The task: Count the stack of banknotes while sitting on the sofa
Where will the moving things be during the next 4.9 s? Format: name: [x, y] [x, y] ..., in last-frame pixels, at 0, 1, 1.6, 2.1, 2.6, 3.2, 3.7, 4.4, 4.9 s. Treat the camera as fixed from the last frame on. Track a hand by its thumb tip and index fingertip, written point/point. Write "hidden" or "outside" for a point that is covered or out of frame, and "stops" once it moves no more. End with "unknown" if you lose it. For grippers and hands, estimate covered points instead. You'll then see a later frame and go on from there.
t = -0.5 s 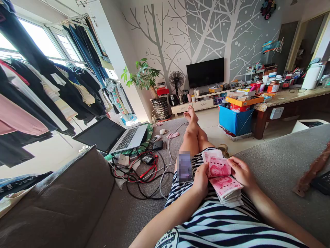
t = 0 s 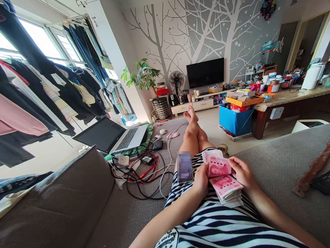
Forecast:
left hand: [211, 162]/[211, 169] [210, 163]/[211, 168] [212, 162]/[212, 167] [213, 162]/[214, 166] [210, 161]/[212, 164] [216, 163]/[218, 168] [210, 164]/[212, 168] stops
right hand: [228, 160]/[228, 167] [228, 159]/[228, 167] [232, 163]/[232, 173] [230, 162]/[229, 169] [219, 153]/[222, 161] [223, 161]/[230, 168] [224, 161]/[228, 168] [227, 161]/[227, 167] [227, 161]/[227, 168]

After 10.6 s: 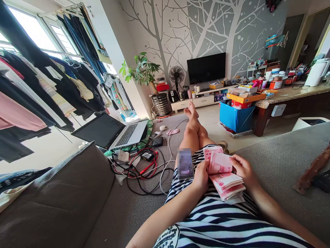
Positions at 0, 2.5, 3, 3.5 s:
right hand: [228, 158]/[231, 167] [228, 159]/[229, 165] [228, 159]/[229, 165] [235, 157]/[230, 168]

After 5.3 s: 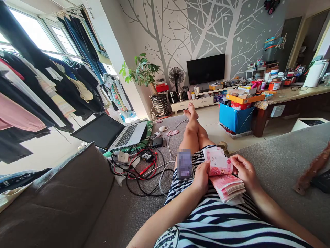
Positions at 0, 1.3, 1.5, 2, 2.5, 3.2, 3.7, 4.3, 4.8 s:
left hand: [212, 162]/[214, 165] [211, 159]/[214, 163] [211, 160]/[214, 165] [212, 162]/[214, 167] [212, 161]/[213, 167] [218, 163]/[220, 167] [217, 161]/[218, 167] [207, 156]/[220, 164] [204, 151]/[217, 158]
right hand: [231, 158]/[230, 165] [228, 158]/[230, 167] [227, 159]/[229, 166] [228, 159]/[229, 166] [232, 157]/[231, 170] [227, 159]/[228, 165] [227, 160]/[229, 166] [231, 159]/[230, 169] [222, 177]/[216, 166]

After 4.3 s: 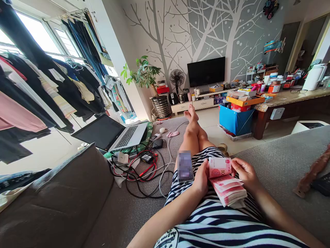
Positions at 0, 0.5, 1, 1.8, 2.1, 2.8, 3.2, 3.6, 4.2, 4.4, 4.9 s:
stack of banknotes: [225, 181] [220, 179] [225, 159] [206, 173] [206, 173] [207, 173] [207, 173] [207, 173] [208, 172] [212, 169] [220, 173]
left hand: [207, 158]/[220, 165] [204, 152]/[217, 160] [229, 173]/[224, 159] [202, 164]/[207, 157] [202, 163]/[207, 157] [202, 163]/[209, 157] [203, 163]/[209, 158] [203, 162]/[210, 159] [207, 162]/[211, 157] [214, 167]/[216, 148] [218, 167]/[224, 153]
right hand: [231, 161]/[230, 171] [222, 179]/[216, 168] [228, 161]/[222, 154] [214, 188]/[215, 173] [217, 194]/[214, 181] [216, 192]/[213, 180] [216, 192]/[212, 180] [217, 187]/[213, 180] [215, 188]/[216, 171] [223, 165]/[222, 162] [219, 171]/[211, 171]

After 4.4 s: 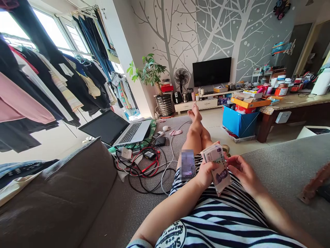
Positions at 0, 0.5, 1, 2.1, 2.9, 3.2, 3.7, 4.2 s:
stack of banknotes: [217, 168] [224, 173] [229, 163] [235, 164] [223, 162] [222, 162] [221, 162] [224, 174]
left hand: [219, 166]/[221, 148] [222, 166]/[229, 153] [227, 155]/[231, 155] [233, 161]/[236, 168] [224, 164]/[224, 162] [218, 158]/[222, 160] [216, 160]/[221, 161] [221, 162]/[222, 161]
right hand: [228, 165]/[226, 162] [224, 170]/[215, 170] [230, 168]/[224, 165] [240, 161]/[232, 158] [232, 161]/[236, 169] [232, 162]/[237, 171] [232, 168]/[228, 173] [238, 168]/[233, 178]

